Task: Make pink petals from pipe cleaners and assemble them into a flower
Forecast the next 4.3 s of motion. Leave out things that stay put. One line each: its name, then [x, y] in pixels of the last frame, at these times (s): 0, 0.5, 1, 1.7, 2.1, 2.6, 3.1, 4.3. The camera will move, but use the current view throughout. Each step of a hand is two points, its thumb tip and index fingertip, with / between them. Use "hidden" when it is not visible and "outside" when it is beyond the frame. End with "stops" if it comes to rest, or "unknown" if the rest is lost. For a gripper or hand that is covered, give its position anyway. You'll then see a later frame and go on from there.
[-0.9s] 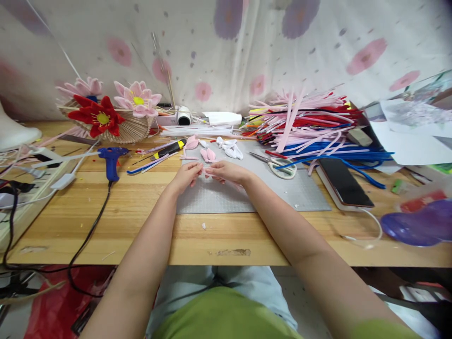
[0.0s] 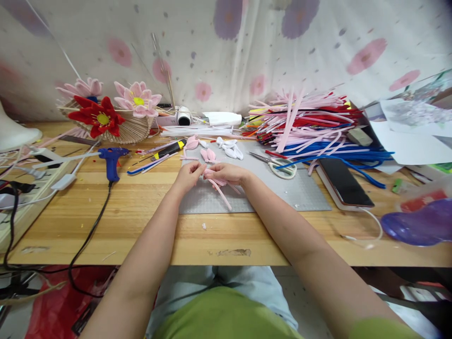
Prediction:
pink pipe cleaner petal: [210, 176] [208, 175] [205, 171] [206, 170] [207, 168] [204, 165] [202, 167] [201, 168]
left hand: [207, 167]/[201, 174] [203, 167]/[199, 173] [201, 162]/[198, 170] [205, 162]/[201, 170] [205, 158]/[202, 165] stops
right hand: [203, 174]/[205, 178] [199, 170]/[208, 178] [202, 167]/[206, 176] [203, 165]/[209, 175] [202, 163]/[203, 173] [201, 167]/[201, 174] [204, 166]/[202, 170] [201, 170]/[202, 174]

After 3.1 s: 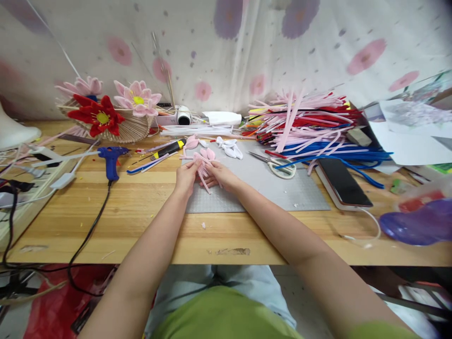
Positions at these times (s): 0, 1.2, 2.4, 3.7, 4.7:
pink pipe cleaner petal: [202, 167] [201, 168] [203, 162] [215, 165] [216, 160]
left hand: [204, 159]/[203, 162] [203, 158]/[203, 163] [205, 159]/[211, 159] [219, 172]/[220, 173] [221, 170]/[223, 172]
right hand: [204, 165]/[202, 169] [201, 170]/[201, 173] [202, 167]/[201, 176] [212, 158]/[215, 157] [210, 161]/[211, 164]

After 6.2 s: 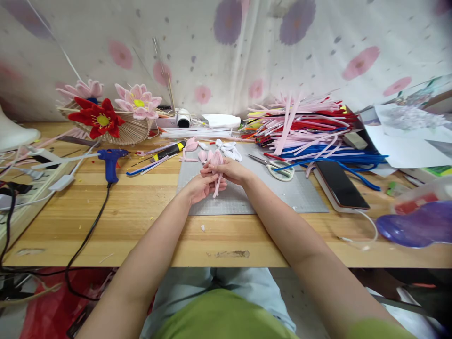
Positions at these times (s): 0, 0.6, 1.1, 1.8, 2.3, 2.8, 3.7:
left hand: [220, 176]/[223, 176] [215, 171]/[217, 172] [216, 173]/[219, 174] [211, 164]/[211, 165] [211, 166]/[211, 166] [215, 170]/[219, 170] [221, 176]/[221, 178]
right hand: [207, 168]/[206, 168] [211, 165]/[214, 166] [211, 170]/[218, 171] [208, 169]/[211, 171] [208, 172]/[213, 174] [210, 166]/[213, 170] [213, 158]/[215, 166]

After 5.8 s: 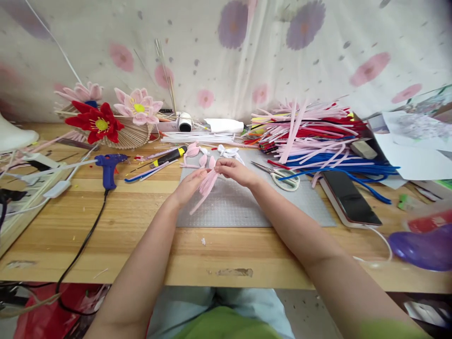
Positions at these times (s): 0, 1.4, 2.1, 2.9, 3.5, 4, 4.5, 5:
pink pipe cleaner petal: [208, 182] [210, 178] [212, 172] [212, 171] [211, 173] [215, 171] [218, 167] [216, 166]
right hand: [215, 169]/[220, 173] [213, 166]/[219, 175] [212, 174]/[219, 175] [212, 173]/[214, 175] [209, 178]/[212, 183] [207, 172]/[202, 182] [209, 167]/[206, 175] [206, 167]/[207, 176]

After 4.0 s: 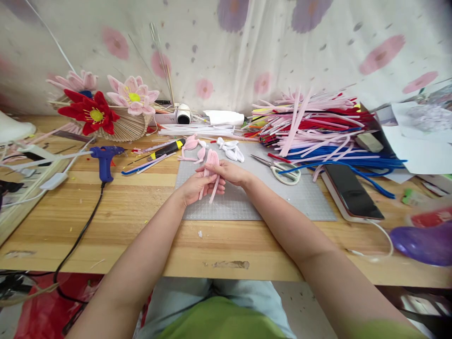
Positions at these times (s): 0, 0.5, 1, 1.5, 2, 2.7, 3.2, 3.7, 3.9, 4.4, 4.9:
pink pipe cleaner petal: [212, 163] [215, 159] [213, 159] [213, 159] [216, 158] [199, 154] [192, 152] [208, 158] [211, 159] [215, 156] [212, 158]
left hand: [218, 174]/[223, 178] [213, 172]/[219, 173] [217, 174]/[219, 178] [215, 172]/[219, 178] [215, 175]/[219, 174] [204, 165]/[207, 164] [198, 163]/[200, 162] [210, 171]/[212, 173] [211, 173]/[213, 176] [220, 175]/[220, 170] [213, 170]/[216, 174]
right hand: [204, 164]/[199, 175] [206, 159]/[203, 168] [203, 159]/[204, 168] [202, 162]/[210, 169] [205, 162]/[208, 162] [207, 164]/[210, 165] [205, 170]/[203, 171] [208, 164]/[206, 168] [208, 168]/[205, 172] [209, 163]/[212, 167] [207, 167]/[210, 171]

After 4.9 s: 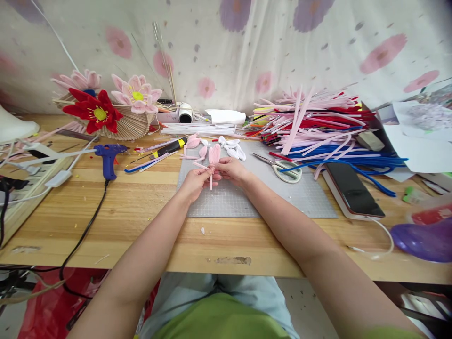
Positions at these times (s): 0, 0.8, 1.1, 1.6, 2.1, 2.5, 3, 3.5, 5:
left hand: [215, 168]/[218, 172] [212, 165]/[214, 168] [208, 163]/[211, 166] [207, 162]/[210, 164] [218, 166]/[217, 171] [221, 172]/[220, 170] [217, 171]/[218, 173] [219, 172]/[223, 175] [211, 163]/[213, 165]

